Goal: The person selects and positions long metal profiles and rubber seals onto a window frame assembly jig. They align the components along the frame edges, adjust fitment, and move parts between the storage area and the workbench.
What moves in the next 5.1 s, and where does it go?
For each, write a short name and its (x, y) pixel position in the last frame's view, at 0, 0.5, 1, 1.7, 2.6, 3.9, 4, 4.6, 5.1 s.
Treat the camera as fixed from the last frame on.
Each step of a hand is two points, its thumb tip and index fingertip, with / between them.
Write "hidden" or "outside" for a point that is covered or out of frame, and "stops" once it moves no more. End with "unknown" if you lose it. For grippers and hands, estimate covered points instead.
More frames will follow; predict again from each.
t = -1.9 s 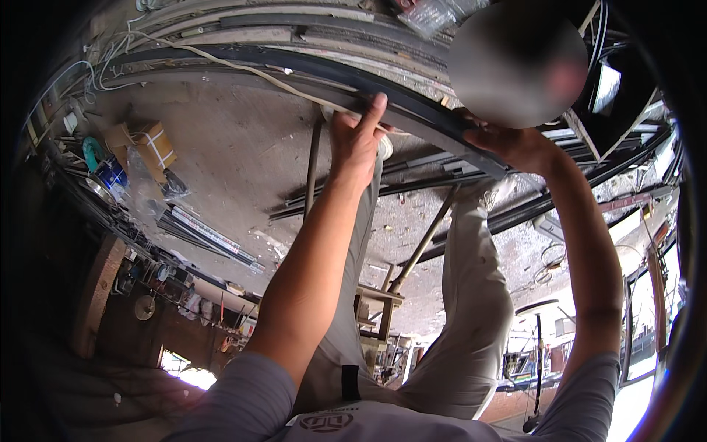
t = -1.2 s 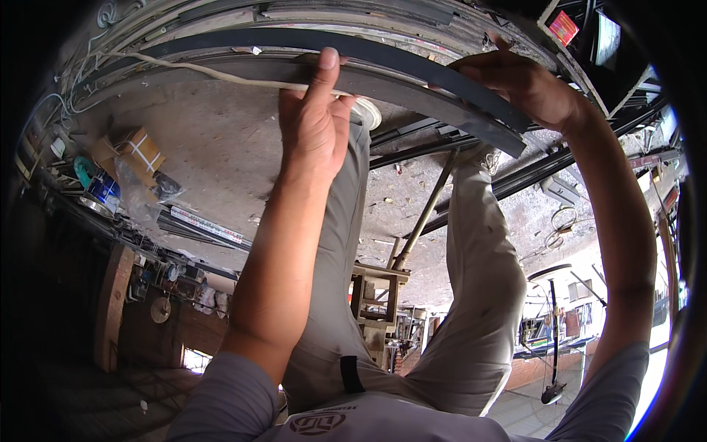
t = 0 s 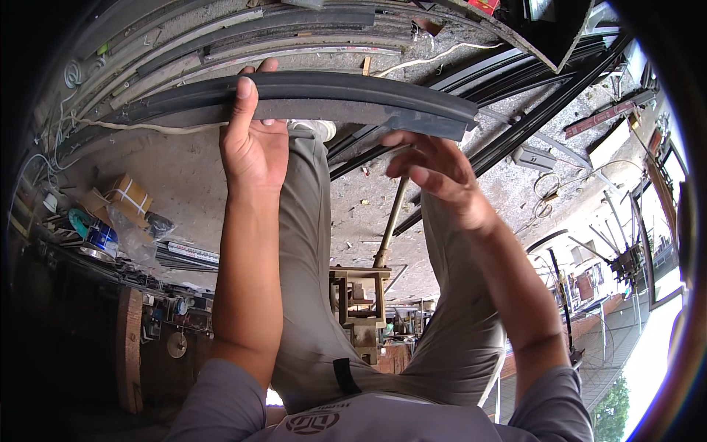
long dark gray metal profile: (221, 88) (224, 87) (239, 87) (256, 96) (255, 102) (228, 86) (224, 86) (210, 76) (241, 45)
dusty gray metal profile: (210, 114) (222, 110) (253, 107) (268, 120) (268, 127) (151, 126) (148, 124) (155, 129) (171, 114)
beige power cable: (171, 130) (174, 127) (193, 120) (201, 125) (197, 133) (141, 106) (135, 105) (139, 111) (161, 107)
left hand: (238, 82)/(251, 64) (242, 69)/(256, 64) (272, 61)/(272, 61) (280, 67)/(277, 65) (268, 75)/(285, 74) (320, 68)/(329, 79) (320, 67)/(329, 77) (312, 74)/(308, 82) (262, 72)/(276, 86)
right hand: (424, 166)/(401, 127) (393, 100)/(396, 83) (489, 127)/(458, 117) (496, 150)/(449, 136) (484, 127)/(449, 137) (476, 117)/(451, 112) (472, 114)/(450, 108) (476, 90)/(454, 81) (506, 76)/(486, 60)

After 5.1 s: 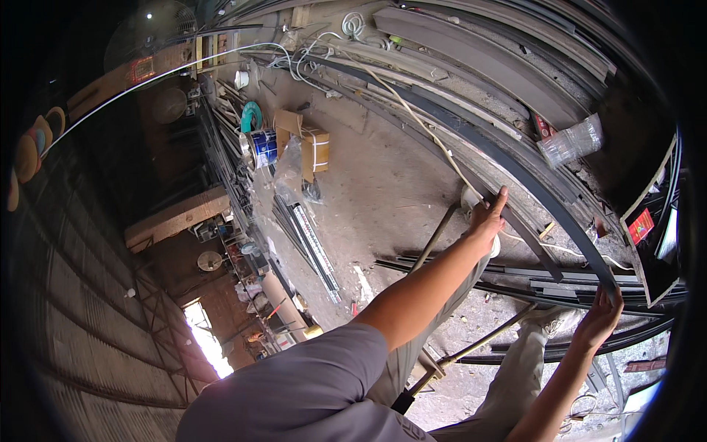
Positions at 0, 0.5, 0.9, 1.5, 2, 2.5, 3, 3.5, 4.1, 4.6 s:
long dark gray metal profile: (503, 157) (505, 167) (482, 175) (456, 211) (370, 259) (371, 428) hidden hidden hidden hidden
dusty gray metal profile: (464, 171) (487, 171) (487, 171) (487, 171) (487, 171) hidden hidden hidden hidden hidden
left hand: (505, 191)/(500, 203) (492, 195)/(495, 193) (476, 190)/(482, 190) (406, 177)/(447, 180) (344, 114)/(362, 129) (401, 181)/(418, 218) unknown
right hand: (618, 298)/(615, 281) (617, 310)/(612, 285) (594, 313)/(588, 305) outside unknown

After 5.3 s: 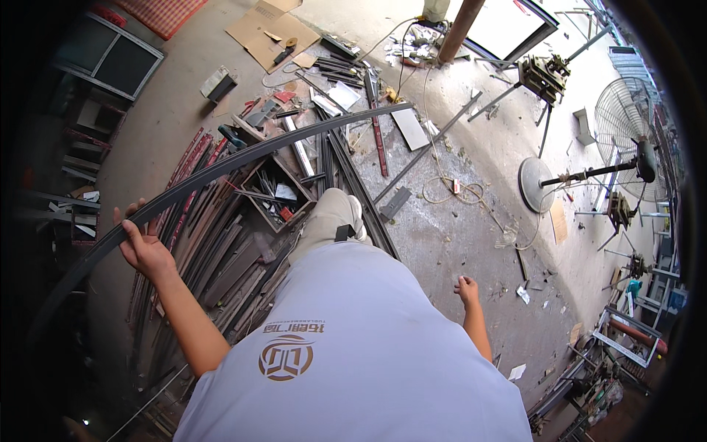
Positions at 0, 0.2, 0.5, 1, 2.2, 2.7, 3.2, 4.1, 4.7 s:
long dark gray metal profile: (188, 186) (182, 161) (180, 114) (185, 25) outside outside outside outside outside
left hand: (123, 222)/(119, 207) (120, 200)/(118, 188) (128, 144)/(128, 138) (142, 37)/(143, 39) outside outside outside outside outside
right hand: (458, 276)/(459, 278) (456, 259)/(458, 259) (447, 207)/(452, 205) (422, 77)/(424, 81) (377, 3)/(382, 8) outside outside outside outside

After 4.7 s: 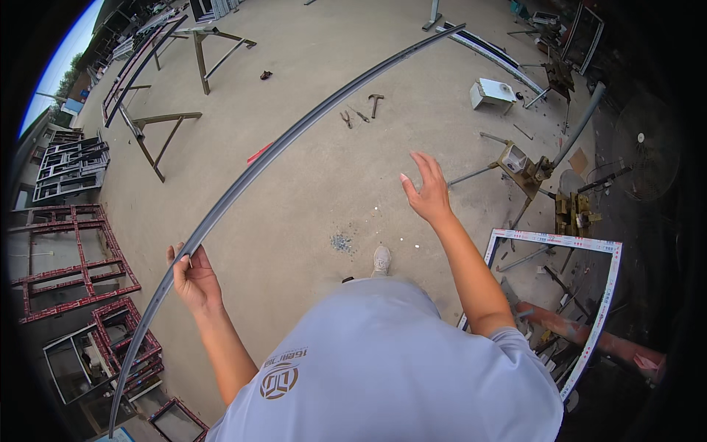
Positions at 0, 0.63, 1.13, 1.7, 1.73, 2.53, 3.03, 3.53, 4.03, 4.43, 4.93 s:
long dark gray metal profile: (226, 201) (266, 68) (301, 3) outside outside outside outside outside outside outside outside
left hand: (183, 259)/(172, 246) (194, 92)/(198, 84) outside outside outside outside outside outside outside outside outside
right hand: (403, 178)/(414, 153) (339, 61)/(340, 50) (354, 20)/(359, 13) (383, 14)/(386, 13) (385, 13)/(388, 12) outside outside outside outside outside outside

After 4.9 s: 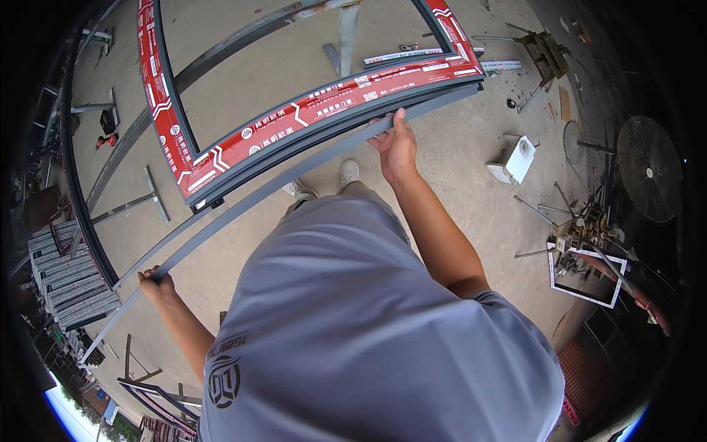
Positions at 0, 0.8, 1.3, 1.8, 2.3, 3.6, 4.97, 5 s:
long dark gray metal profile: (249, 201) (234, 192) (243, 195) (247, 196) (251, 187) (266, 155) (217, 195) (217, 195)
left hand: (137, 275)/(143, 274) (128, 260)/(136, 256) (123, 262)/(129, 260) (127, 265)/(132, 264) (128, 258)/(136, 258) (146, 223)/(158, 215) (191, 210)/(189, 217) (192, 210)/(189, 216)
right hand: (405, 112)/(385, 115) (401, 104)/(383, 116) (411, 103)/(394, 116) (412, 99)/(396, 115) (399, 97)/(386, 117) (431, 79)/(415, 96) (454, 79)/(433, 82) (455, 79)/(435, 83)

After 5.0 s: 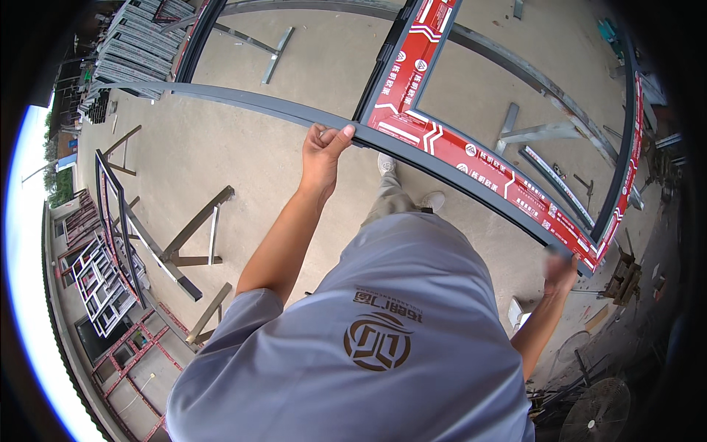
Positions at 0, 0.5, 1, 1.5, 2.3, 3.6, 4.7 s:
long dark gray metal profile: (370, 135) (387, 137) (394, 136) (398, 135) (405, 157) (381, 149) (380, 140)
left hand: (349, 129)/(337, 127) (356, 128)/(346, 123) (358, 128)/(348, 119) (359, 131)/(351, 123) (355, 150)/(349, 135) (359, 137)/(354, 128) (355, 129)/(354, 129)
right hand: (576, 253)/(565, 240) (582, 259)/(569, 250) (583, 258)/(565, 250) (583, 260)/(567, 251) (589, 267)/(571, 254) (582, 264)/(570, 251) (557, 245)/(562, 262)

